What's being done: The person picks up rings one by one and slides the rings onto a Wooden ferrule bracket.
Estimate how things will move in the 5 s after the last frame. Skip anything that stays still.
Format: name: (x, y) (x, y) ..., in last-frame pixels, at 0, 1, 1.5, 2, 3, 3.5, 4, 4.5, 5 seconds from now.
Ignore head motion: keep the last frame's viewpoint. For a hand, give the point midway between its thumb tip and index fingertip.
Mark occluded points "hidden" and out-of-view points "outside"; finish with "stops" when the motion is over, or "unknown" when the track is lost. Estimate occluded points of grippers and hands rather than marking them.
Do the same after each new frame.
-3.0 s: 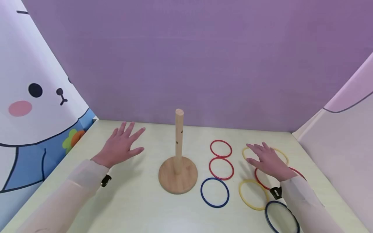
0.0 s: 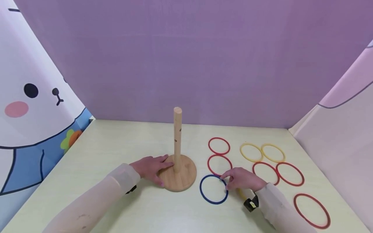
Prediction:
blue plastic ring: (214, 189) (214, 189) (213, 192) (214, 192) (215, 189) (217, 178) (221, 171) (227, 150) (225, 126)
right hand: (221, 186) (218, 184) (216, 185) (217, 186) (219, 182) (222, 172) (226, 163) (233, 141) (235, 117)

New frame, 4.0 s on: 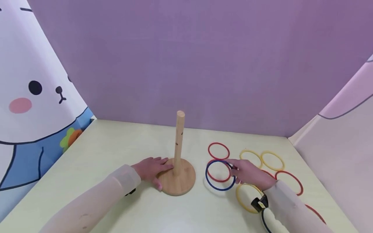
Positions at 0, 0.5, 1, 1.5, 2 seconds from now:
blue plastic ring: (220, 175) (227, 155) (226, 131) (219, 109) (204, 105)
right hand: (225, 168) (233, 146) (236, 122) (233, 103) (218, 100)

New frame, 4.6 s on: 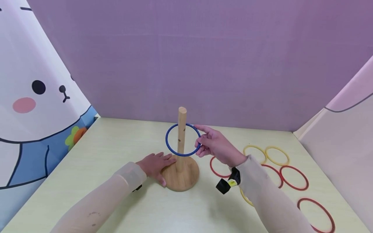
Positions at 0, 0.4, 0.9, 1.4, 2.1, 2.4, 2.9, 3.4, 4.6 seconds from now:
blue plastic ring: (184, 140) (183, 144) (183, 148) (184, 155) (183, 163) (184, 164) (183, 169) (182, 171) (179, 176)
right hand: (195, 133) (195, 137) (193, 140) (194, 147) (192, 156) (193, 157) (192, 161) (189, 163) (188, 167)

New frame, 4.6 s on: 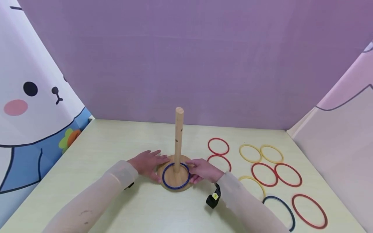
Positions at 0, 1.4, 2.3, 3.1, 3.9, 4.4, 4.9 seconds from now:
right hand: (186, 167) (224, 158) (225, 161) (225, 162) (225, 160) (223, 159) (221, 158)

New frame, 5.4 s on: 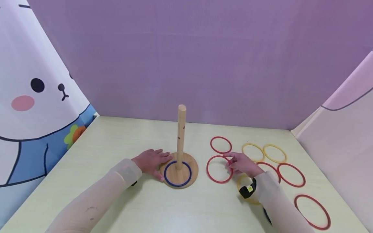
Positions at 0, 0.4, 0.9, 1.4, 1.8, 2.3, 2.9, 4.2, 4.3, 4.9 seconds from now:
red plastic ring: (220, 169) (221, 169) (220, 168) (218, 167) (216, 166) (215, 159) (217, 148) (210, 112) (208, 110) (197, 108)
right hand: (225, 162) (226, 161) (225, 159) (224, 159) (221, 158) (223, 151) (226, 143) (223, 108) (222, 106) (212, 103)

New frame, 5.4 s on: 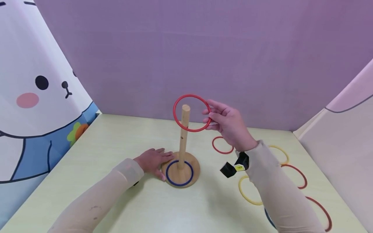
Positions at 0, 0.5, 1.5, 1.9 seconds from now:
red plastic ring: (192, 113) (188, 119) (187, 125) (187, 129)
right hand: (206, 107) (202, 112) (200, 119) (199, 122)

